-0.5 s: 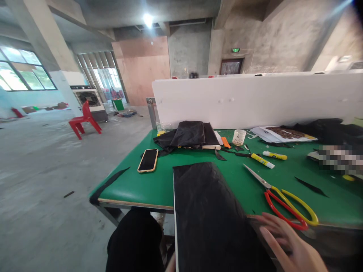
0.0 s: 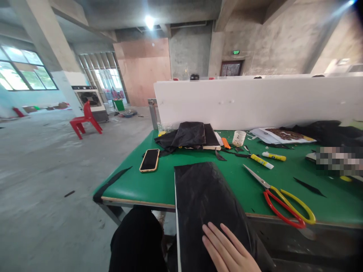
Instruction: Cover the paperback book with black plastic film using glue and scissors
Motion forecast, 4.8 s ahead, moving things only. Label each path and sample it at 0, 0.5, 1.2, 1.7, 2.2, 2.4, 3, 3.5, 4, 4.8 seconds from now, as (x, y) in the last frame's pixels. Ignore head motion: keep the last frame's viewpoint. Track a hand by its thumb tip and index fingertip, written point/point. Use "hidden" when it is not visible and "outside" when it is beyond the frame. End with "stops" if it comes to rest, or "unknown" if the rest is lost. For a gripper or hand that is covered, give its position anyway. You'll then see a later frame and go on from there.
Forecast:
paperback book with black film cover: (210, 223) (211, 224) (211, 200) (221, 204) (211, 206) (209, 205) (196, 186) stops
right hand: (215, 261)/(204, 240) (217, 265)/(200, 249) (225, 248)/(205, 222) (258, 210)/(251, 201) unknown

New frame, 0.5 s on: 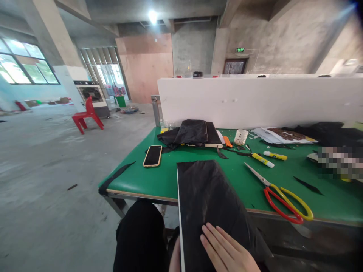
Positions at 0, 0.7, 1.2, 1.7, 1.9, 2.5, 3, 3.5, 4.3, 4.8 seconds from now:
paperback book with black film cover: (211, 219) (212, 196) (221, 200) (211, 202) (209, 201) (197, 183) (196, 183) (194, 183) (197, 183) (199, 185)
left hand: (191, 234)/(196, 227) (191, 235)/(205, 245) (195, 232)/(209, 226) (203, 241)/(202, 230) (201, 238)/(203, 231) (169, 212)/(180, 208) (180, 212)/(183, 205) (172, 210)/(177, 206) (174, 213)/(178, 209) (158, 210)/(162, 202)
right hand: (219, 253)/(203, 239) (227, 238)/(209, 213) (258, 204)/(251, 197) unknown

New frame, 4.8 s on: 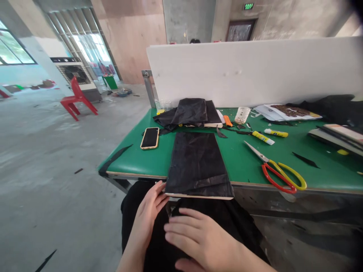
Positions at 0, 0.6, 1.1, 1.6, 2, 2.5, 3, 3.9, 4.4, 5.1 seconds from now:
left hand: (157, 189)/(161, 181) (163, 173)/(160, 183) (184, 131)/(183, 135) (187, 123)/(186, 124) (174, 125)/(174, 117) (172, 124)/(173, 117) (188, 113)/(190, 106) (187, 106)/(190, 106) (187, 107)/(189, 106) (193, 123)/(195, 120)
right hand: (180, 261)/(168, 232) (236, 157)/(227, 164) (230, 110)/(225, 113) (224, 119)/(223, 120) (221, 118)/(222, 113) (203, 115)/(201, 115) (196, 110)/(194, 111) (200, 117)/(202, 123) (195, 120)/(198, 122) (194, 121)/(198, 124)

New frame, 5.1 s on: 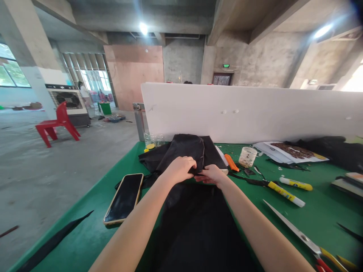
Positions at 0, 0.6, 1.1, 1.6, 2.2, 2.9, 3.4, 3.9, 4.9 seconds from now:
folded black plastic film sheet: (184, 151) (185, 150) (188, 150) (190, 159) (196, 183) (196, 227) (197, 228) (196, 236) (199, 237)
left hand: (193, 174)/(195, 169) (199, 173)/(200, 172) (192, 160)/(189, 164) (168, 173)/(166, 185) (174, 231)/(163, 232) outside outside outside outside
right hand: (195, 170)/(198, 173) (203, 172)/(202, 175) (203, 166)/(203, 169) (218, 175)/(218, 176) (242, 219)/(243, 222) outside outside outside outside

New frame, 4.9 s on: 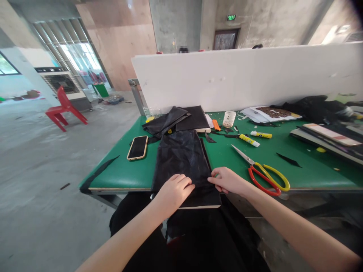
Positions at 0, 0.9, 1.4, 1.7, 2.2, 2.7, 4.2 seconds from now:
left hand: (189, 190)/(196, 187) (201, 208)/(199, 187) (202, 207)/(199, 187) (201, 210)/(196, 187) (174, 146)/(167, 138) (170, 145)/(164, 140) (176, 176)/(172, 161)
right hand: (207, 179)/(211, 182) (186, 171)/(188, 155) (182, 149)/(192, 137) (182, 152)/(191, 141) stops

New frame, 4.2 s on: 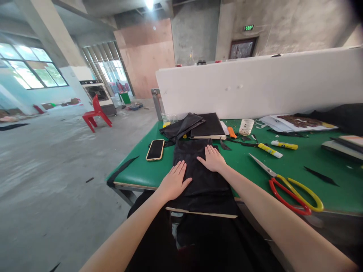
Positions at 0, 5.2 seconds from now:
paperback book with black film cover: (201, 205) (199, 180)
folded black plastic film sheet: (196, 169) (181, 122)
left hand: (191, 179)/(187, 164) (206, 203)/(210, 190)

